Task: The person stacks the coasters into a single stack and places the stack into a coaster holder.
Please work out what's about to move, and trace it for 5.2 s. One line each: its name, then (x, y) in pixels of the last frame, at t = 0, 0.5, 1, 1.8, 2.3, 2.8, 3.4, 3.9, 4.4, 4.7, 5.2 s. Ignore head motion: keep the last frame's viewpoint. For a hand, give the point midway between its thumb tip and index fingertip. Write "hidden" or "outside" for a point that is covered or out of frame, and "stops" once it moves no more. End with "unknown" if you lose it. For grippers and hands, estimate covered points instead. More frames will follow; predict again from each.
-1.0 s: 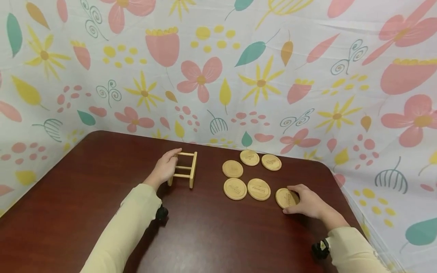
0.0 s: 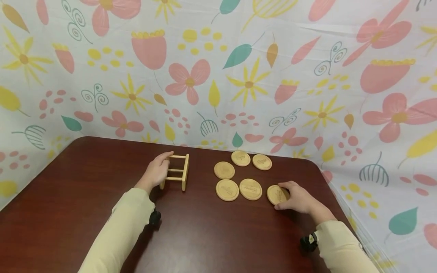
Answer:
round wooden coaster: (278, 196) (275, 191) (271, 188) (265, 187) (263, 187) (259, 186) (254, 186) stops
right hand: (283, 195) (281, 191) (277, 188) (270, 186) (268, 186) (265, 186) (259, 185) (258, 185) stops

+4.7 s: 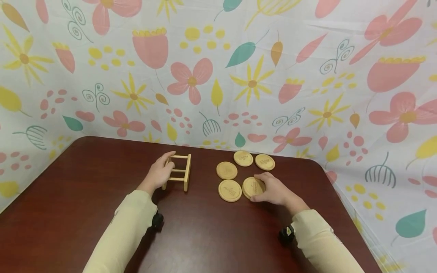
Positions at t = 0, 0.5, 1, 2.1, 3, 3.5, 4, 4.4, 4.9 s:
right hand: (260, 186) (259, 185) (257, 185) (247, 188) (240, 188) stops

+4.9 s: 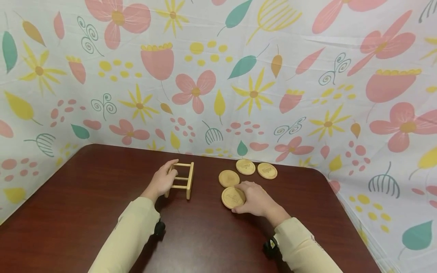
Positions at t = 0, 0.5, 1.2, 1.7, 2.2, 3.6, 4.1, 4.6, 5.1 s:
round wooden coaster: (234, 198) (239, 194) (247, 192) (252, 189) (258, 190) (257, 193) stops
right hand: (241, 198) (246, 194) (254, 191) (260, 189) (265, 189) (265, 193) stops

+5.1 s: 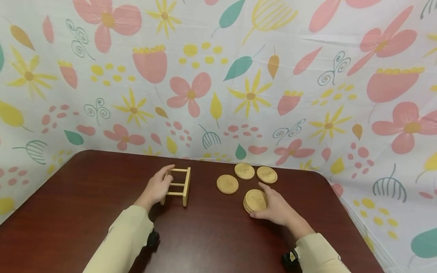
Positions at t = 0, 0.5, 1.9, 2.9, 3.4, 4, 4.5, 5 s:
right hand: (262, 197) (263, 195) (271, 186) (272, 178) (273, 175) stops

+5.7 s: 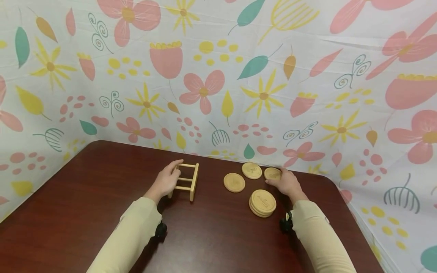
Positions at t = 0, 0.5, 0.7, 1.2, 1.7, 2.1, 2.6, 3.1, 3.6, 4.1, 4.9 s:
round wooden coaster: (274, 174) (274, 175) (274, 175) (276, 176) (278, 177) (278, 177) (279, 180) (279, 184) (276, 186) (275, 188) (269, 193)
right hand: (280, 174) (281, 174) (281, 174) (284, 174) (286, 175) (286, 177) (287, 178) (286, 182) (283, 185) (281, 187) (275, 192)

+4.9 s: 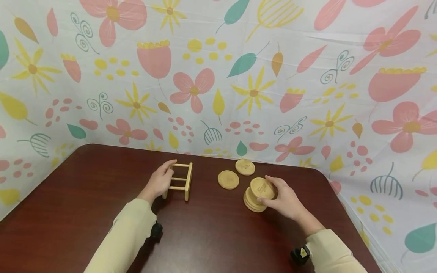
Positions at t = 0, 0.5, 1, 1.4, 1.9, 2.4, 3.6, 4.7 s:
round wooden coaster: (262, 189) (260, 191) (259, 194) stops
right hand: (268, 187) (266, 189) (266, 192) (265, 193) (265, 195) (266, 192) (252, 183) (240, 178)

